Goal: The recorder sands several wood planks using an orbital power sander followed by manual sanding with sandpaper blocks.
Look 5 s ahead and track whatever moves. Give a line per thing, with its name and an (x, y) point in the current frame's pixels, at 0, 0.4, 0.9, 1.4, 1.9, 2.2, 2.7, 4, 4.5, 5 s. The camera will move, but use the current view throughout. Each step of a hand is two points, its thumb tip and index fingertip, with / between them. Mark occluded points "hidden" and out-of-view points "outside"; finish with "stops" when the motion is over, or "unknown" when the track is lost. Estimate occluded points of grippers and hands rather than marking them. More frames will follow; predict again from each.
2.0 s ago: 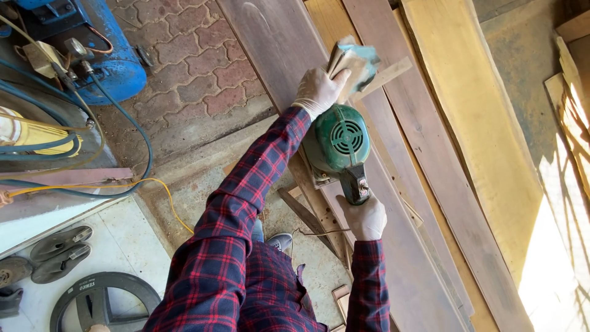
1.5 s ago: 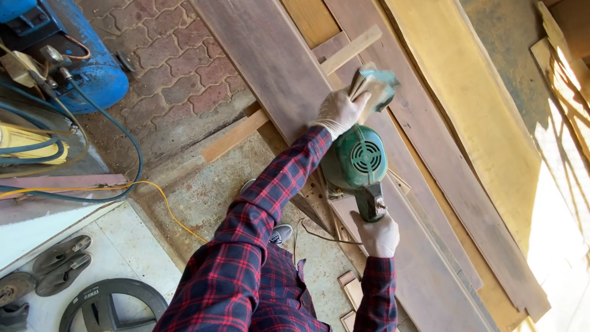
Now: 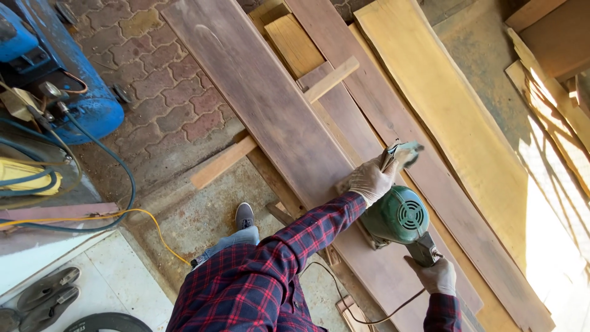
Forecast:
green power sander: (399, 218) (369, 177) (336, 129) (301, 77) (257, 36) (253, 22) (240, 10) (307, 103) (311, 133) (271, 107)
folded blue-backed sandpaper wad: (401, 157) (365, 113) (329, 63) (292, 7) outside outside outside (303, 32) (311, 66) (263, 30)
left hand: (397, 161)/(391, 157) (360, 115)/(356, 124) (325, 65)/(320, 68) (287, 9)/(285, 25) outside outside outside (297, 36)/(293, 53) (303, 68)/(299, 82) (258, 37)/(255, 54)
right hand: (406, 261)/(424, 261) (379, 221)/(395, 218) (349, 177)/(364, 174) (316, 124)/(332, 121) (276, 81)/(293, 74) (269, 70)/(286, 65) (260, 59)/(274, 50) (321, 151)/(340, 149) (322, 180)/(340, 180) (286, 156)/(303, 150)

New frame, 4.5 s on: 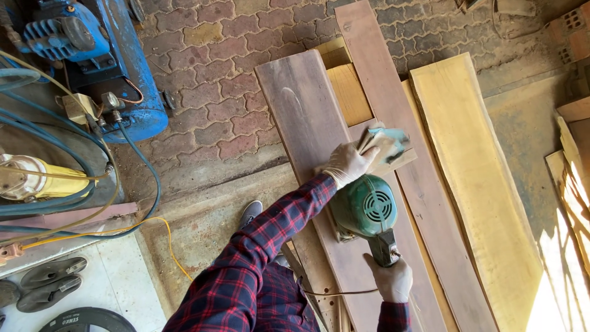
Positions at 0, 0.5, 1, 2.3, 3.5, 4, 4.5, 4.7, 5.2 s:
green power sander: (367, 208) (336, 179) (372, 232) (393, 197) (374, 158) (367, 181) (354, 187) (357, 196) (395, 251)
folded blue-backed sandpaper wad: (383, 148) (348, 107) (390, 167) (417, 135) (393, 92) (386, 114) (369, 122) (372, 131) (421, 191)
left hand: (376, 149)/(366, 157) (342, 114)/(333, 125) (381, 170)/(372, 178) (411, 139)/(400, 144) (388, 95)/(376, 104) (379, 119)/(366, 129) (364, 125)/(350, 137) (367, 135)/(354, 145) (418, 193)/(407, 192)
right hand: (366, 257)/(382, 258) (340, 229)/(356, 225) (369, 280)/(384, 285) (386, 247)/(399, 248) (371, 209)/(386, 208) (368, 231)/(383, 228) (356, 237)/(371, 231) (360, 245)/(376, 239) (388, 298)/(406, 298)

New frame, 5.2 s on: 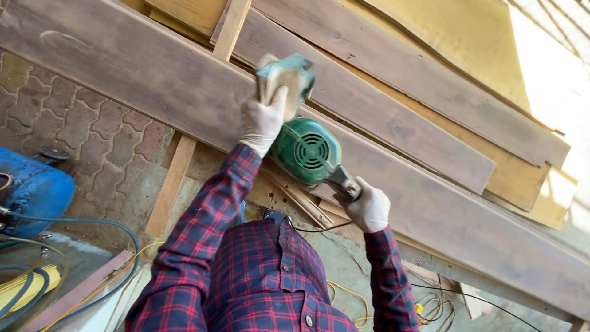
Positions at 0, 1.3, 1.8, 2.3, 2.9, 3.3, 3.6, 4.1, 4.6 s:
green power sander: (308, 155) (413, 182) (368, 141) (295, 86) (171, 21) outside outside outside outside
folded blue-backed sandpaper wad: (285, 81) (424, 114) (364, 68) (261, 3) outside outside outside outside outside
left hand: (282, 87)/(278, 92) (418, 121)/(405, 121) (360, 74)/(351, 76) (258, 11)/(255, 22) outside outside outside outside outside
right hand: (333, 195)/(349, 181) (417, 222)/(430, 211) (385, 183)/(399, 173) (326, 131)/(337, 113) (214, 74)/(228, 56) (126, 38)/(140, 17) (85, 14)/outside (68, 21)/outside (71, 19)/outside

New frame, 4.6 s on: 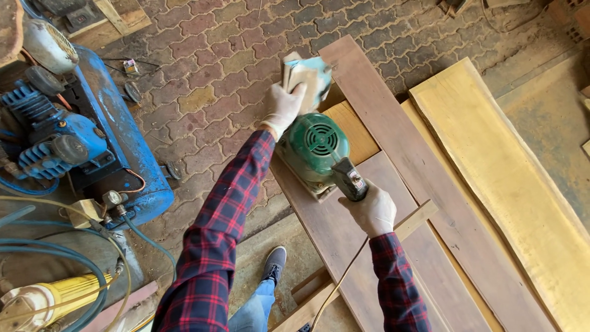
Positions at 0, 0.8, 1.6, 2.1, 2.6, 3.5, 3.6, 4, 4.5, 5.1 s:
green power sander: (316, 150) (293, 158) (343, 156) (314, 169) (319, 202) (290, 155) (291, 154) (326, 148) (325, 145) (360, 222)
folded blue-backed sandpaper wad: (307, 78) (279, 89) (346, 83) (309, 99) (309, 130) (280, 84) (281, 84) (323, 78) (319, 73) (362, 148)
left hand: (302, 83)/(298, 94) (279, 93)/(273, 103) (343, 88)/(330, 99) (307, 103)/(299, 110) (306, 134)/(298, 146) (280, 87)/(273, 98) (280, 87)/(272, 98) (320, 81)/(310, 92) (318, 76)/(311, 89) (358, 153)/(345, 163)
right hand: (339, 200)/(353, 184) (320, 209)/(333, 195) (357, 215)/(372, 205) (339, 225)/(355, 215) (343, 256)/(358, 237) (314, 208)/(331, 194) (317, 205)/(333, 189) (344, 201)/(358, 190) (347, 200)/(362, 187) (381, 279)/(396, 263)

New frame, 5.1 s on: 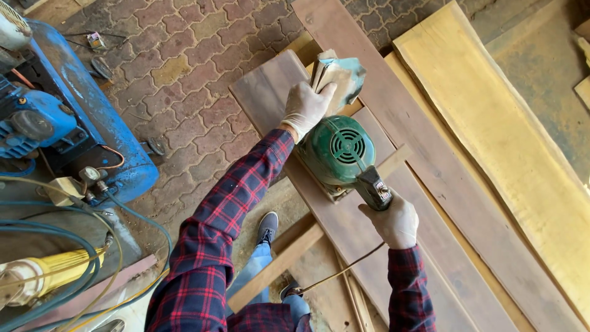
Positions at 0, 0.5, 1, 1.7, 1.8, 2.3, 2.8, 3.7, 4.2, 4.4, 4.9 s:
green power sander: (340, 154) (374, 228) (399, 288) (416, 329) outside outside outside outside outside outside outside
folded blue-backed sandpaper wad: (338, 79) (380, 157) (419, 216) (447, 265) (445, 268) (444, 271) (496, 318) outside outside outside outside
left hand: (334, 85)/(324, 98) (375, 161)/(361, 170) (414, 222)/(397, 221) (445, 270)/(420, 263) (444, 274)/(426, 264) (442, 277)/(427, 269) (495, 322)/(482, 312) outside outside outside outside
right hand: (361, 207)/(376, 193) (385, 283)/(401, 272) outside/(417, 331) outside outside outside outside outside outside outside outside

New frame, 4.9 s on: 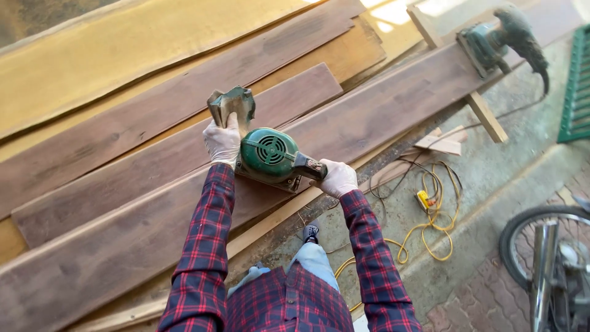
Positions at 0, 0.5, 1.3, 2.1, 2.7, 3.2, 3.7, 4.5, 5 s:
green power sander: (271, 157) (258, 157) (275, 184) (454, 87) (480, 84) (527, 56) stops
folded blue-backed sandpaper wad: (232, 108) (215, 106) (226, 128) (434, 27) (441, 51) (419, 126) (363, 164) (319, 146) (316, 148)
folded blue-backed sandpaper piece: hidden hidden hidden hidden hidden hidden hidden (436, 118) (449, 87)
left hand: (234, 112)/(230, 116) (217, 110)/(213, 117) (227, 132)/(220, 124) (436, 27)/(427, 29) (444, 52)/(438, 47) (405, 132)/(413, 127) (363, 169)/(364, 156) (325, 161)/(327, 137) (326, 169)/(326, 140)
right hand: (310, 182)/(319, 171) (297, 190)/(305, 177) (317, 223)/(323, 204) (476, 130)/(486, 117) (501, 128)/(520, 112) (411, 155)/(427, 126) (362, 189)/(372, 160) (425, 127)/(419, 120) (439, 95)/(431, 89)

